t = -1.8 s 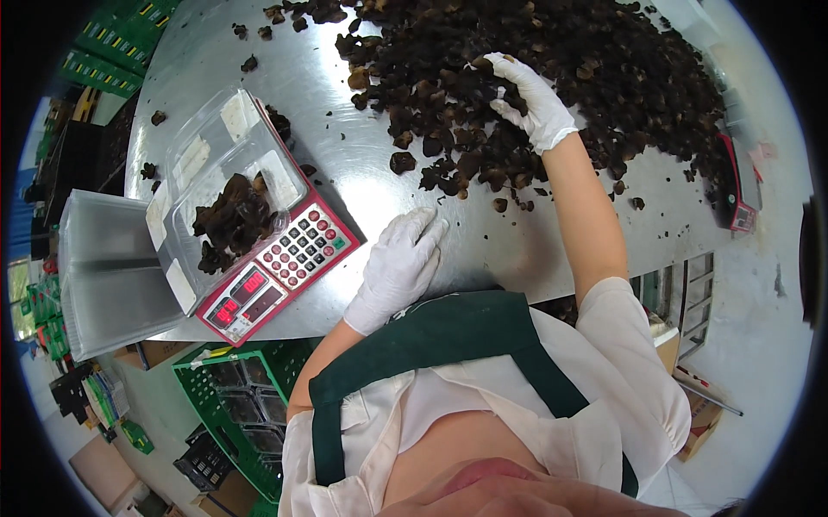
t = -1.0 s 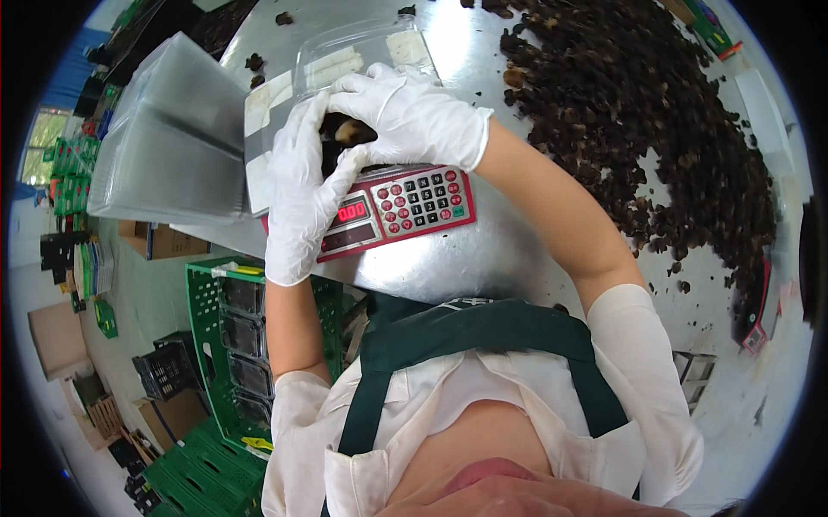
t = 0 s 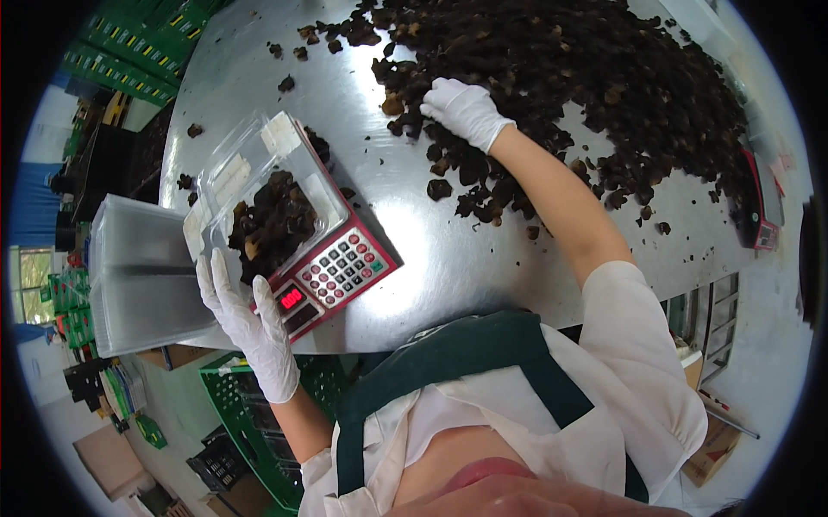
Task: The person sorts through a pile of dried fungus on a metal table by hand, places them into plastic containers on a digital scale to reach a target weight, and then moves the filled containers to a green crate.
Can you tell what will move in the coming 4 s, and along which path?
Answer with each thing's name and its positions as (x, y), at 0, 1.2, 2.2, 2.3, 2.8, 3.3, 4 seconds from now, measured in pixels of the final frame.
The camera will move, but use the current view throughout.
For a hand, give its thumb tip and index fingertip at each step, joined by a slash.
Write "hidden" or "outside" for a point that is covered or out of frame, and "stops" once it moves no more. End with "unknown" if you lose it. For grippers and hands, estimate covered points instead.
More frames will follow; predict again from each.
handful of dark dried fungus: (433, 110) (309, 147) hidden hidden hidden hidden hidden
left hand: (257, 277)/(216, 251) (239, 306)/(202, 289) (174, 260)/(143, 231) (182, 248)/(155, 214) (203, 184)/(184, 170) (177, 199)/(171, 177) (182, 204)/(177, 184)
right hand: (423, 111)/(432, 104) (271, 131)/(272, 146) (300, 157)/(297, 145) (267, 174)/(252, 162) (295, 169)/(280, 140) (335, 186)/(329, 176) (290, 205)/(284, 200)

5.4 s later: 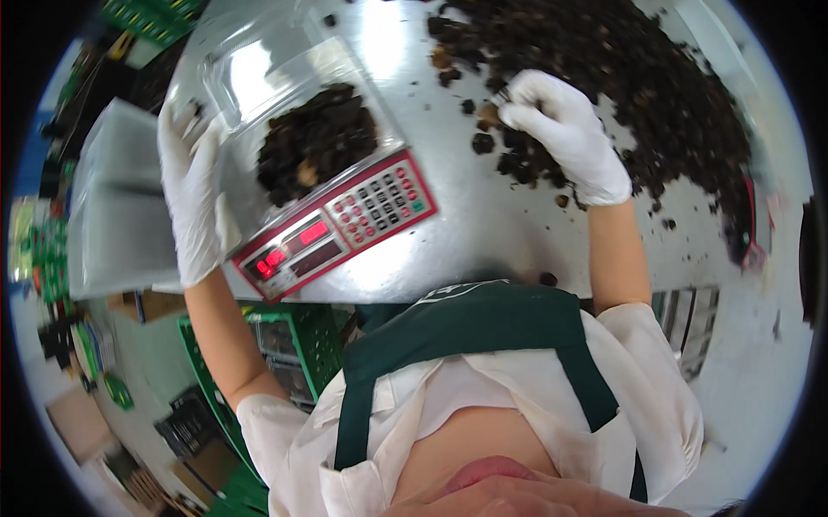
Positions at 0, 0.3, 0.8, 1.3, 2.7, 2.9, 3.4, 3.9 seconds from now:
clear plastic clamshell container: (314, 137) (314, 137) (314, 137) (314, 137) (327, 149) (307, 214) (319, 382) (331, 444)
left hand: (211, 125)/(175, 100) (235, 139)/(206, 105) (217, 193)/(176, 163) (197, 193)/(161, 162) (305, 235)/(260, 178) (305, 305)/(251, 271) (295, 404)/(272, 372) (347, 454)/(334, 457)
right hand: (503, 114)/(510, 114) (628, 271)/(628, 266) (479, 141)/(474, 130) (365, 132)/(358, 101) (411, 139)/(392, 104) (384, 202)/(363, 149) (327, 349)/(293, 331) (393, 239)/(364, 224)

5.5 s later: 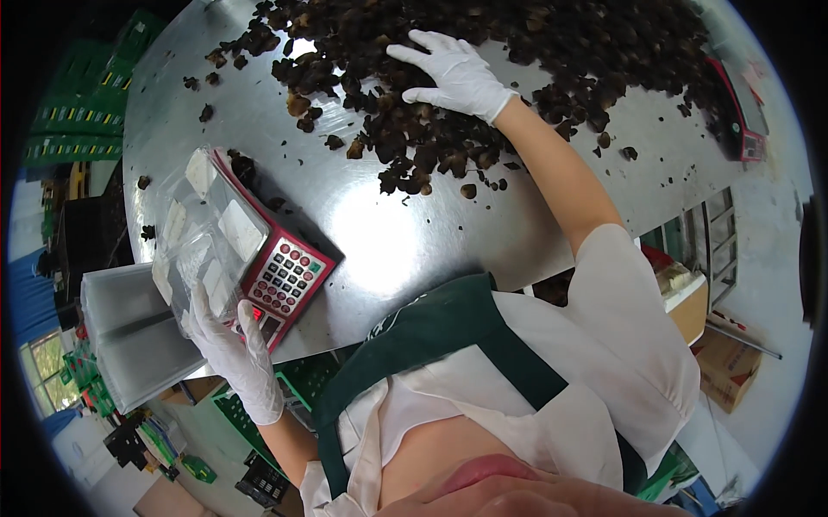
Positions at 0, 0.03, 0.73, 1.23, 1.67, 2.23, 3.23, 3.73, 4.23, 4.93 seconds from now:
clear plastic clamshell container: (213, 258) (212, 259) (205, 274) (208, 274) (212, 270) (211, 256) (213, 274) stops
handful of dark dried fungus: hidden hidden hidden (340, 27) (391, 28) (256, 111) (203, 233) (198, 241) (228, 252) (228, 252)
left hand: (242, 303)/(201, 284) (241, 304)/(199, 286) (227, 326)/(194, 311) (228, 329)/(193, 313) (182, 327)/(161, 315) (216, 305)/(188, 293) (216, 254)/(203, 249) (212, 270)/(200, 267) (202, 295)/(189, 289) (260, 330)/(254, 321)
right hand: (411, 91)/(399, 48) (402, 89)/(387, 51) (366, 66)/(363, 50) (335, 49)/(327, 9) outside (215, 91)/(227, 113) (164, 255)/(171, 248) (156, 269)/(162, 260) (145, 270)/(160, 247) (272, 280)/(266, 272)

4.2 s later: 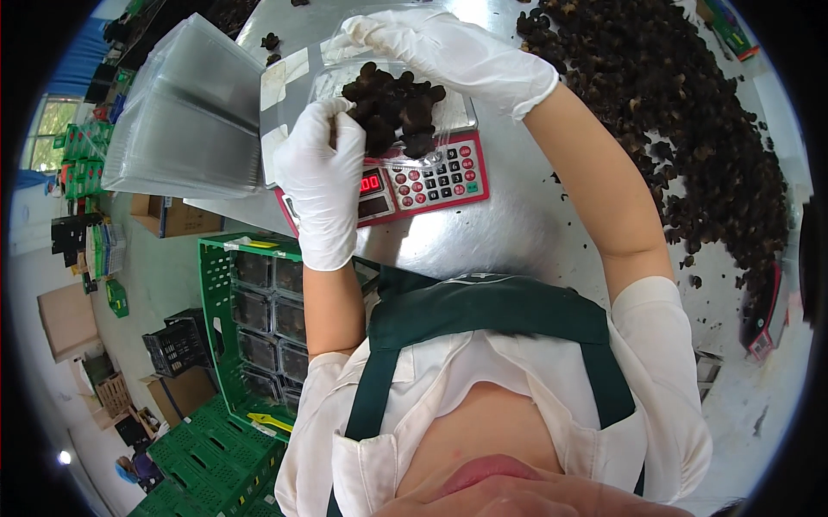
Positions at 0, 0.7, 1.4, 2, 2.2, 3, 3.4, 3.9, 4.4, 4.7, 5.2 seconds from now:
clear plastic clamshell container: (392, 109) (392, 109) (392, 109) (405, 97) (425, 92) (423, 103) stops
handful of dark dried fungus: hidden hidden hidden (635, 76) (624, 75) (664, 91) (597, 47) (415, 101) (417, 106) (417, 106) hidden
left hand: (344, 121)/(338, 104) (394, 201)/(399, 187) (364, 287)/(373, 266) (397, 107)/(382, 53) (418, 102)/(400, 47) (406, 91)/(373, 43) (373, 114)/(342, 63) (413, 151)/(336, 76) (383, 150)/(331, 74) (322, 103)/(293, 44) (367, 115)/(356, 58)
right hand: (360, 35)/(354, 40) (473, 167)/(467, 156) (393, 141)/(387, 105) (623, 69)/(647, 47) (607, 65)/(617, 49) (670, 72)/(653, 58) (606, 19)/(578, 13) (419, 124)/(359, 70) (477, 100)/(454, 44) (474, 67)/(454, 29) (450, 148)/(449, 127)

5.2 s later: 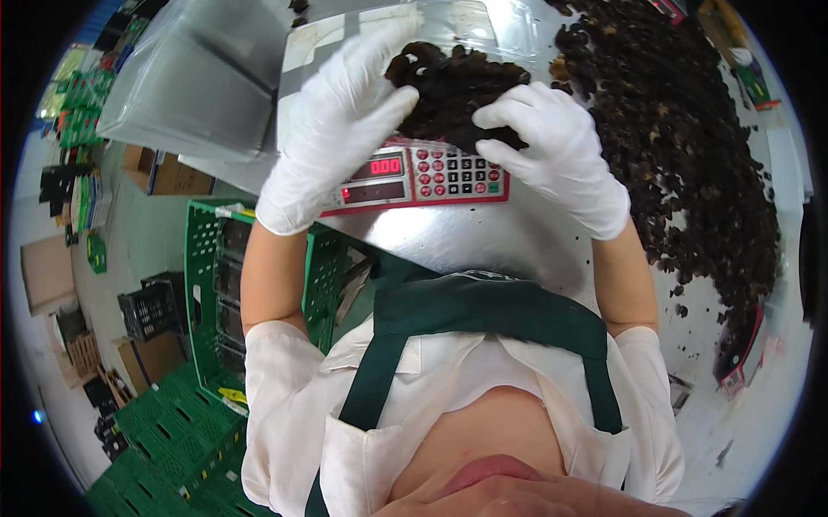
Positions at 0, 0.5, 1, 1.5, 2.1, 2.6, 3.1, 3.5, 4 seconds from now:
brown piece of dried fungus: hidden (513, 96) (497, 86) (510, 55) (620, 91) hidden hidden hidden hidden
left hand: (408, 92)/(411, 31) (404, 100)/(407, 72) (424, 99)/(424, 55) (501, 63)/(499, 51) outside outside (429, 85)/(439, 22) (413, 128)/(428, 113) (405, 84)/(407, 84)
right hand: (486, 143)/(491, 123) (517, 106)/(524, 83) (510, 88)/(515, 79) (534, 52)/(520, 29) (625, 88)/(607, 66) (537, 156)/(520, 129) (613, 135)/(601, 113) (591, 144)/(586, 128) (550, 140)/(544, 117)

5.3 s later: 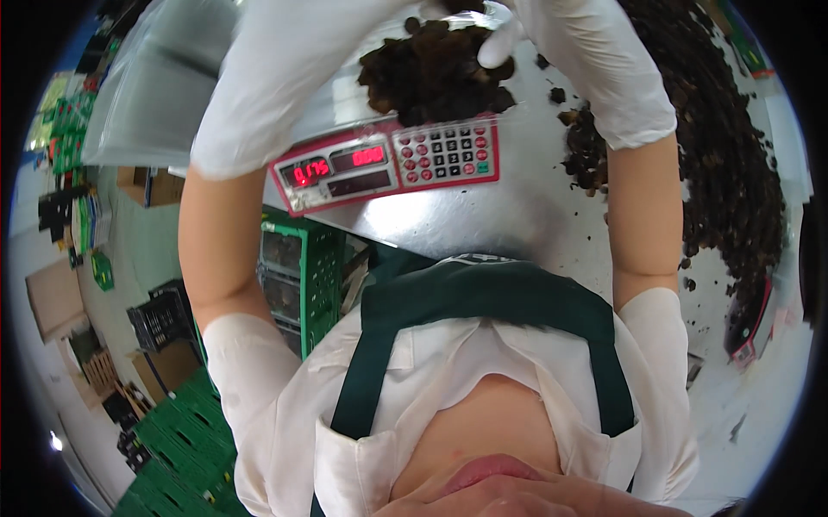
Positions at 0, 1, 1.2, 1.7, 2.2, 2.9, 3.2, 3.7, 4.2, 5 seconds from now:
clear plastic clamshell container: (433, 71) (468, 68) (457, 67) (449, 91) (391, 116) (230, 264) (225, 223) hidden hidden (220, 244)
clear plastic clamshell container: hidden hidden hidden hidden hidden hidden hidden hidden outside (405, 34)
left hand: outside (353, 76)/(394, 35) (386, 118)/(383, 59) (386, 162)/(321, 98) (364, 203)/(309, 136) (225, 268)/(223, 252) (233, 192)/(197, 197) (132, 84)/(129, 82) (289, 76)/(295, 55) (502, 221)/(512, 208)
right hand: outside (561, 97)/(539, 74) (536, 97)/(520, 64) (538, 142)/(531, 78) (514, 135)/(499, 69) (399, 150)/(375, 123) (540, 122)/(522, 98) (620, 187)/(607, 161) (621, 143)/(641, 117) (631, 115)/(634, 107)

